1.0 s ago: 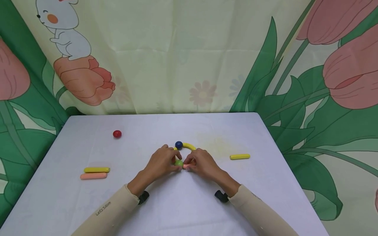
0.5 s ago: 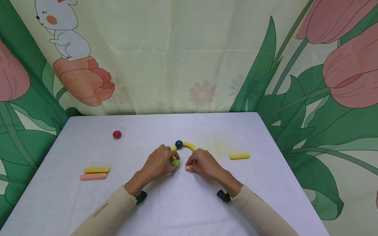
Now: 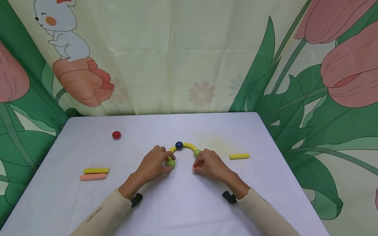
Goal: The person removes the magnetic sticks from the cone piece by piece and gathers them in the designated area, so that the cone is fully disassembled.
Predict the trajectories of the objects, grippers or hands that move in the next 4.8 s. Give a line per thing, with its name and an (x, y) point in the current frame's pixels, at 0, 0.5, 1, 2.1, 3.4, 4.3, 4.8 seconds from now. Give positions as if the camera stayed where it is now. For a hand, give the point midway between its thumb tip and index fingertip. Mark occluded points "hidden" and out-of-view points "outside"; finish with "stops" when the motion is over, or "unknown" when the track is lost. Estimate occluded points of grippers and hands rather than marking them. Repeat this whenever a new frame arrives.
curved pink magnetic stick: (196, 168) (199, 165) (201, 167) (202, 165) (219, 174) stops
left hand: (175, 165) (169, 163) (175, 157) (202, 153) (201, 153) (195, 149) (177, 151)
right hand: (195, 171) (199, 170) (201, 164) (204, 160) (218, 168) (213, 161) (199, 156)

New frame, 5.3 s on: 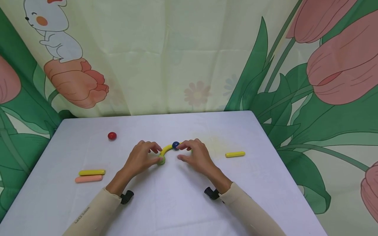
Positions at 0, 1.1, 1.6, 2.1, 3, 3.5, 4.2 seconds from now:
green magnetic ball: (161, 161) (159, 158) (159, 158) (153, 158) (120, 144) (103, 138) (96, 139)
left hand: (163, 156) (162, 159) (160, 159) (153, 159) (120, 144) (102, 138) (95, 139)
right hand: (179, 153) (170, 148) stops

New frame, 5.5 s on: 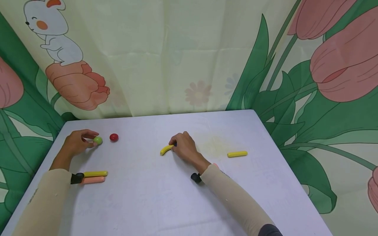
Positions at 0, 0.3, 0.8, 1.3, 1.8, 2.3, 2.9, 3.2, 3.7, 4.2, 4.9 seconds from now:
curved yellow magnetic stick: (166, 149) (166, 149) (166, 149) (166, 149) (166, 149) (166, 149) (166, 148) (166, 148) (168, 147) (168, 148) (173, 155)
blue magnetic ball: (175, 144) (175, 143) (175, 143) (175, 144) (175, 143) (175, 143) (175, 144) (177, 144) (178, 145) (180, 143) (185, 140)
curved yellow magnetic stick: hidden hidden hidden hidden hidden hidden hidden hidden (183, 142) (189, 144) (196, 147)
left hand: (97, 140) (98, 141) (98, 141) (99, 142) (100, 141) (99, 139) (118, 134) (143, 139) (166, 150) (165, 151) (170, 156)
right hand: (172, 147) (172, 148) (172, 148) (172, 148) (172, 147) (172, 147) (173, 147) (176, 146) (178, 146) (180, 146) (186, 142)

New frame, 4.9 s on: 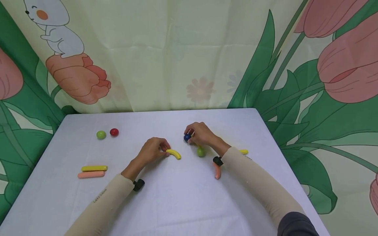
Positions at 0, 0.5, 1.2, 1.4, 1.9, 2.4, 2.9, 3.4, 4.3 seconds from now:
curved yellow magnetic stick: (174, 153) (190, 164) (206, 172) (207, 173) (210, 172) stops
blue magnetic ball: (187, 137) (191, 134) (191, 134) (191, 135) (191, 134) (187, 136) (185, 138) (182, 144) (178, 145)
curved yellow magnetic stick: (198, 145) (200, 142) (200, 142) (200, 142) (201, 142) (198, 143) (196, 141) (192, 143) (188, 144)
left hand: (171, 153) (188, 161) (205, 168) (207, 168) (209, 168) (199, 162) (185, 151) (184, 144) (181, 146)

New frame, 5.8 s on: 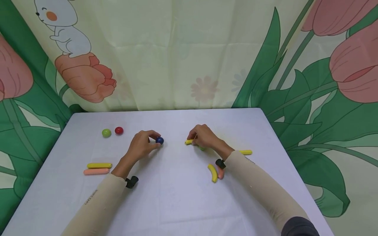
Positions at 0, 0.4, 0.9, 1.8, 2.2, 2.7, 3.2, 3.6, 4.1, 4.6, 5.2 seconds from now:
blue magnetic ball: (159, 140) (141, 136) (133, 133) (130, 126) stops
green magnetic ball: (202, 148) (202, 148) (202, 148) (202, 148) (202, 148) (202, 149) (202, 148) (202, 149) (199, 151) (193, 153) (193, 152)
left hand: (161, 141) (141, 135) (133, 133) (129, 127) (130, 126) (129, 127) (129, 127) (131, 126) (162, 134) (190, 152) (194, 152)

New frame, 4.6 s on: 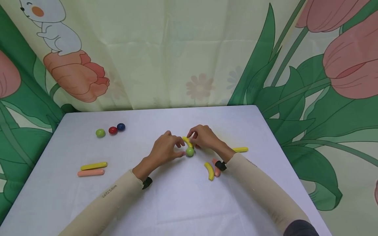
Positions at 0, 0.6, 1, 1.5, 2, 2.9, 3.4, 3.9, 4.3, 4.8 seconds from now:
green magnetic ball: (190, 151) (189, 150) (186, 148) (177, 144) (176, 144) (159, 143) (137, 136) (110, 130) (94, 127) (87, 134)
left hand: (186, 151) (190, 151) (188, 151) (180, 144) (180, 145) (162, 144) (138, 136) (111, 131) (94, 127) (84, 134)

